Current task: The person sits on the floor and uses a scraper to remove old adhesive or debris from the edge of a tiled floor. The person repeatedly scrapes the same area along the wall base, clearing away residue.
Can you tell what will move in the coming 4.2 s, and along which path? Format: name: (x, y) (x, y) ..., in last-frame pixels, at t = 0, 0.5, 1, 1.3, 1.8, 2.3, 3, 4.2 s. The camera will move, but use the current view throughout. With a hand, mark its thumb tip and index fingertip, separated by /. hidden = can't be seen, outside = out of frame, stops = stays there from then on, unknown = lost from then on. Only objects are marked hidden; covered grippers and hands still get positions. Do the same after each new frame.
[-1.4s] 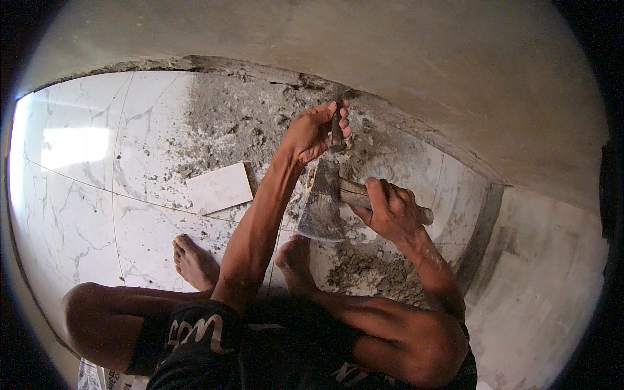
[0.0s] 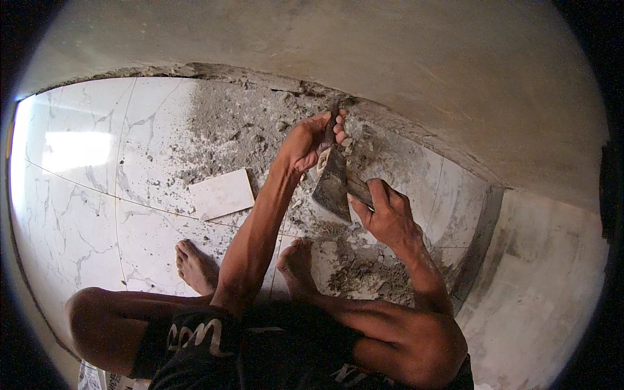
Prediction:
hatchet with wooden handle: (342, 186) (332, 176) (321, 168) (332, 170) (325, 168) (309, 229) (333, 189) (354, 170)
dark metal chisel: (331, 129) (334, 118) (327, 121) (327, 118) (328, 122) (332, 125) (335, 131) (345, 121)
left hand: (329, 117)/(344, 116) (327, 113)/(342, 107) (323, 109)/(340, 103) (326, 110)/(341, 104) (322, 111)/(332, 106) (327, 110)/(337, 108) (333, 113)/(344, 114) (339, 108)/(349, 110)
right hand: (356, 197)/(371, 190) (348, 192)/(364, 181) (345, 186)/(362, 176) (355, 190)/(364, 179) (342, 188)/(360, 177) (345, 207)/(351, 200) (348, 204)/(368, 188) (364, 190)/(380, 177)

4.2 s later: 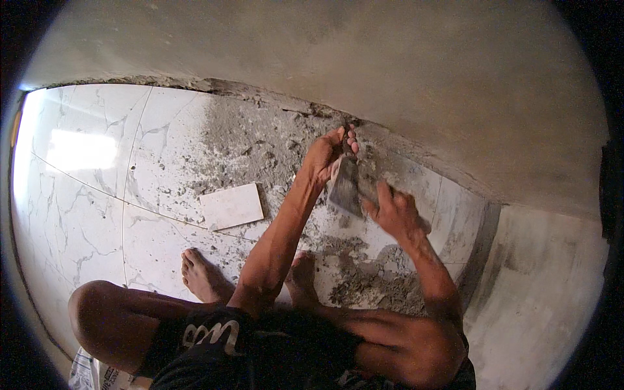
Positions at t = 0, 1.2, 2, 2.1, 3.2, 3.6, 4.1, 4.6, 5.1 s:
hatchet with wooden handle: (355, 186) (377, 192) (372, 187) (373, 186) (361, 181) (373, 177) (377, 186) (365, 194) (346, 203)
dark metal chisel: (346, 140) (347, 149) (352, 144) (352, 143) (347, 138) (350, 136) (352, 138) (339, 156) (341, 146)
left hand: (341, 128)/(351, 129) (339, 133)/(346, 137) (346, 132)/(353, 131) (345, 132)/(352, 131) (342, 127)/(349, 130) (340, 125)/(347, 129) (339, 125)/(346, 127) (335, 142)/(341, 145) (338, 134)/(344, 140)
right hand: (364, 205)/(379, 193) (371, 205)/(383, 193) (377, 199)/(387, 191) (377, 200)/(386, 192) (372, 197)/(378, 182) (371, 190)/(379, 185) (372, 189)/(377, 186) (367, 211)/(374, 195) (356, 209)/(367, 201)

